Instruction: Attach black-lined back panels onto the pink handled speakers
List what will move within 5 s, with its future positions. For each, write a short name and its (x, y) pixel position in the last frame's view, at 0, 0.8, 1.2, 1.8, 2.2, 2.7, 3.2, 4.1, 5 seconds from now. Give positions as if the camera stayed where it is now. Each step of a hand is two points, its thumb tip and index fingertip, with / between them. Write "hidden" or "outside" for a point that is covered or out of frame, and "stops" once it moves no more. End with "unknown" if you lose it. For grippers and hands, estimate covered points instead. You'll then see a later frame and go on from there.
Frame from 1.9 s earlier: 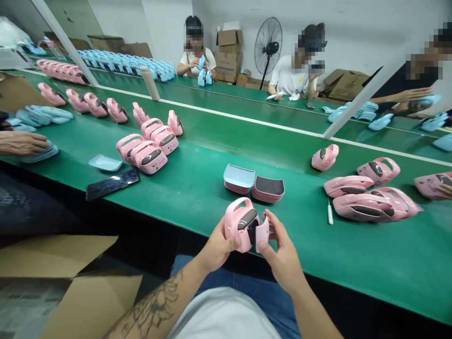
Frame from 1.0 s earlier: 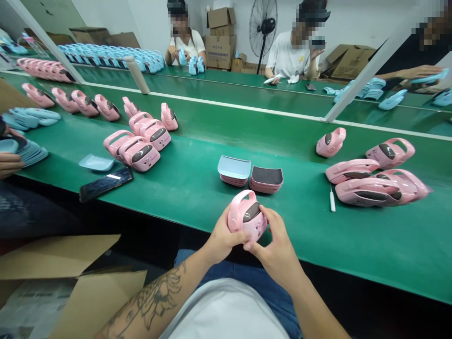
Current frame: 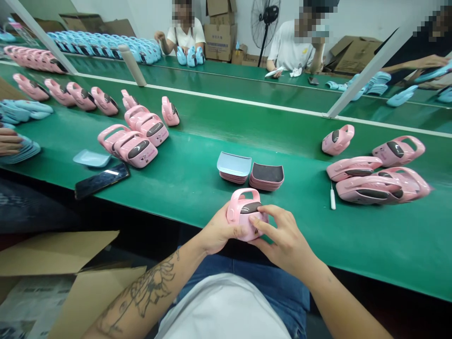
pink handled speaker: (246, 214) (245, 210) (247, 210) (241, 206) (240, 201) (237, 207) (231, 207) (237, 208) (231, 221)
pink black-lined panel: (254, 225) (254, 219) (256, 221) (252, 215) (247, 210) (241, 207) (232, 206) (237, 211) (227, 237)
left hand: (252, 231)/(256, 199) (251, 210)/(253, 197) (254, 215)/(251, 199) (255, 206)/(255, 192) (247, 198)/(251, 193) (237, 194)/(244, 193) (225, 193)/(238, 192) (225, 204)/(232, 200) unknown
right hand: (253, 232)/(251, 222) (247, 233)/(246, 202) (248, 236)/(251, 202) (247, 229)/(248, 202) (244, 220)/(241, 198) (248, 224)/(243, 196) (245, 209)/(251, 202) (255, 212)/(238, 219) (227, 245)/(243, 211)

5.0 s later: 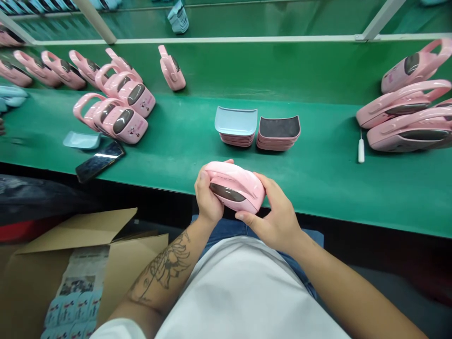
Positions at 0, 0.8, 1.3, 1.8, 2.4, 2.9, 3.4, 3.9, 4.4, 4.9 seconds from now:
pink handled speaker: (234, 186) (228, 189) (294, 97) (326, 72) (348, 56) stops
pink handled speaker: (172, 70) (172, 70) (172, 70) (172, 70) (172, 70) (172, 70) (172, 70) (172, 70) (172, 70) (179, 62)
pink black-lined panel: (232, 204) (240, 214) hidden hidden hidden hidden hidden hidden hidden hidden
pink black-lined panel: (279, 127) (279, 127) (279, 127) (279, 127) (279, 127) (279, 127) (282, 128) (312, 115) (357, 109) (347, 111)
right hand: (233, 212)/(248, 174) (248, 212)/(257, 177) unknown

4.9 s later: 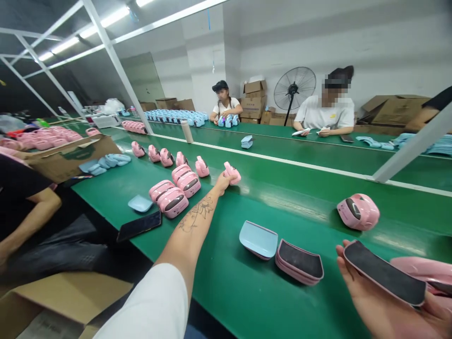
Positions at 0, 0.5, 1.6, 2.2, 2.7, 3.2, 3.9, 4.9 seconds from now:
pink handled speaker: (232, 173) (222, 273) (257, 309) (258, 317) (264, 303) (269, 303) (256, 306) (247, 313)
pink black-lined panel: (383, 274) (317, 308) (266, 337) outside (271, 333) (270, 330) (254, 334) outside
left hand: (237, 169)/(238, 167) (200, 296)/(217, 270) outside/(252, 298) outside/(263, 313) (259, 334)/(265, 296) (258, 337)/(265, 300) (227, 328)/(250, 312) (213, 284)/(231, 300)
right hand: (428, 286)/(381, 255) outside/(302, 289) outside/(266, 315) outside outside/(257, 309) outside/(254, 320) outside/(243, 338) outside/(260, 327)

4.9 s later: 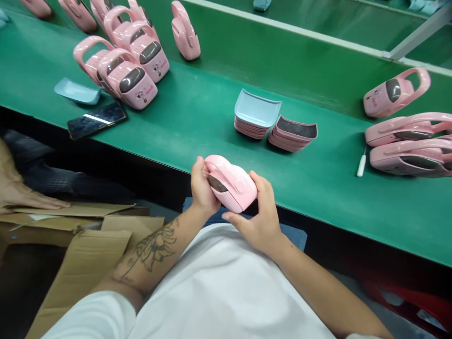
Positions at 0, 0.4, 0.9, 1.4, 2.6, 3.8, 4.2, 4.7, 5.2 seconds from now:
pink handled speaker: (231, 183) (252, 179) (261, 182) (271, 178) (326, 159) (270, 181) (268, 184) (271, 183) (273, 184)
pink black-lined panel: (226, 199) (253, 193) (262, 196) (278, 193) hidden (264, 195) (271, 197) (277, 196) (279, 198)
left hand: (199, 152)/(220, 164) (247, 197)/(239, 145) (261, 207)/(269, 164) (268, 195)/(270, 157) (280, 128)/(299, 141) (246, 162)/(263, 170) (260, 204)/(268, 162) (274, 202)/(276, 169) (281, 200)/(277, 166)
right hand: (221, 214)/(250, 171) (248, 203)/(267, 163) (260, 205)/(272, 164) (284, 193)/(291, 162) (447, 208)/(324, 143) (292, 200)/(297, 173) (270, 211)/(282, 169) (281, 197)/(285, 166) (283, 193)/(284, 166)

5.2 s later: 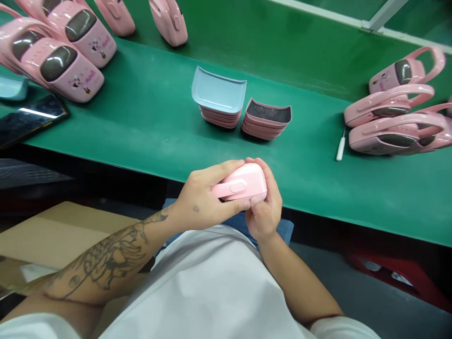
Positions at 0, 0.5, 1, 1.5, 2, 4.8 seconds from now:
pink handled speaker: (242, 184) (242, 180) (239, 184) (244, 180) (249, 175) hidden
pink black-lined panel: (249, 199) (250, 194) (246, 199) (249, 195) (257, 189) hidden
left hand: (250, 201)/(245, 163) (251, 200)/(249, 159) (247, 204)/(246, 165) (250, 201)/(250, 164) (250, 198)/(257, 160) unknown
right hand: (250, 194)/(254, 161) (249, 193)/(255, 160) (243, 201)/(253, 161) (247, 203)/(251, 159) (268, 179)/(263, 153) unknown

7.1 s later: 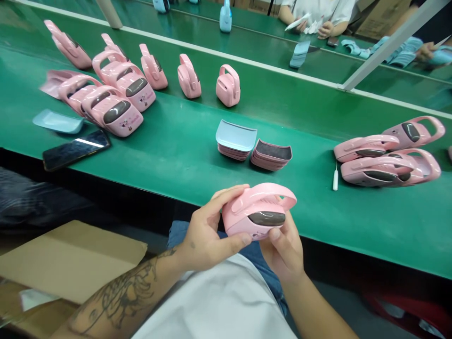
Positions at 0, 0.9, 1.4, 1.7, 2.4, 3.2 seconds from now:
pink handled speaker: (257, 212) (261, 220) (281, 213) (275, 202) (283, 208) (263, 213)
pink black-lined panel: (253, 231) (243, 236) (259, 220) (267, 217) (265, 218) (245, 222)
left hand: (251, 240)/(245, 187) (226, 180)/(255, 190) (271, 234)/(264, 181) (289, 234)/(264, 172) (267, 200)/(266, 172) (251, 178)/(263, 185)
right hand: (271, 227)/(265, 200) (242, 233)/(267, 208) (281, 231)/(285, 204) (282, 222)/(265, 202) (270, 221)/(293, 202) (257, 243)/(270, 225)

